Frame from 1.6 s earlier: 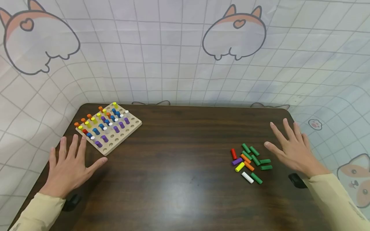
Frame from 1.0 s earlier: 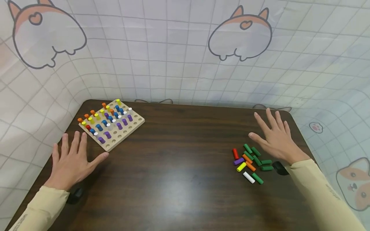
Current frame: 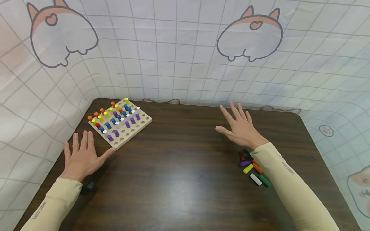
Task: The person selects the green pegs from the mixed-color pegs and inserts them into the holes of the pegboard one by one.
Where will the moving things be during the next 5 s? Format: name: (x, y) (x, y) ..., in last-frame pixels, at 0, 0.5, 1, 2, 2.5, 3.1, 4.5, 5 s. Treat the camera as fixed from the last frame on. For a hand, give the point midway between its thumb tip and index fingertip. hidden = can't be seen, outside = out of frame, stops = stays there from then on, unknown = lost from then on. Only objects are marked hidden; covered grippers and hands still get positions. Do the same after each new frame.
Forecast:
wooden pegboard with colored pegs: (120, 124) (120, 124) (120, 124) (122, 124) (125, 127) (134, 133) (149, 139) (159, 141)

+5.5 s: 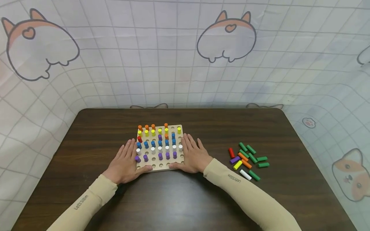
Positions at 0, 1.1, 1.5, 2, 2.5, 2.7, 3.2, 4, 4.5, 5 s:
wooden pegboard with colored pegs: (160, 148) (183, 154) stops
left hand: (145, 153) (168, 159) (166, 160) (156, 143) (161, 141) stops

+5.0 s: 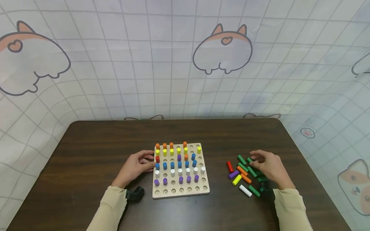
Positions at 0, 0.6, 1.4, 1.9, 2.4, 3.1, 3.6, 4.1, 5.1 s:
green peg: (250, 160) (250, 157) (246, 153) (239, 155) (230, 158) (208, 169) (194, 177) (177, 187) (160, 189)
right hand: (247, 158) (246, 154) (242, 150) (235, 152) (228, 155) (206, 165) (193, 173) (177, 183) (159, 186)

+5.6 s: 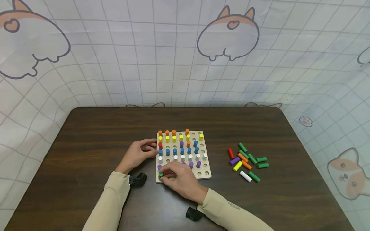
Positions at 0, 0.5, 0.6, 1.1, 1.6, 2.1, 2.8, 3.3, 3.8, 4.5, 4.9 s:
right hand: (160, 173) (160, 173) (160, 173) (160, 173) (161, 172) (167, 169) (194, 152) (219, 142) (241, 137) (244, 140) (242, 140)

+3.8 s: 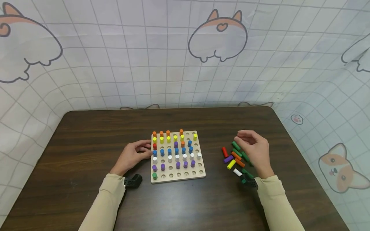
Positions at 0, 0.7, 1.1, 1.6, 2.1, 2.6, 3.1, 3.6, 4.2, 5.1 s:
green peg: (236, 146) (236, 146) (236, 146) (236, 146) (236, 146) (234, 144) (235, 145) (236, 142) (238, 139) (233, 138)
right hand: (233, 135) (237, 138) (235, 139) (232, 138) (232, 141) (232, 141) (233, 143) (234, 140) (235, 138) (230, 135)

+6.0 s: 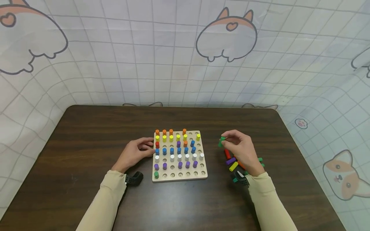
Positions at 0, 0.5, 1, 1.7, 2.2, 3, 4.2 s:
green peg: (221, 142) (209, 146) (200, 150) (186, 159) (179, 164) (169, 171) (164, 173)
right hand: (220, 138) (209, 143) (200, 147) (186, 155) (179, 160) (169, 169) (163, 171)

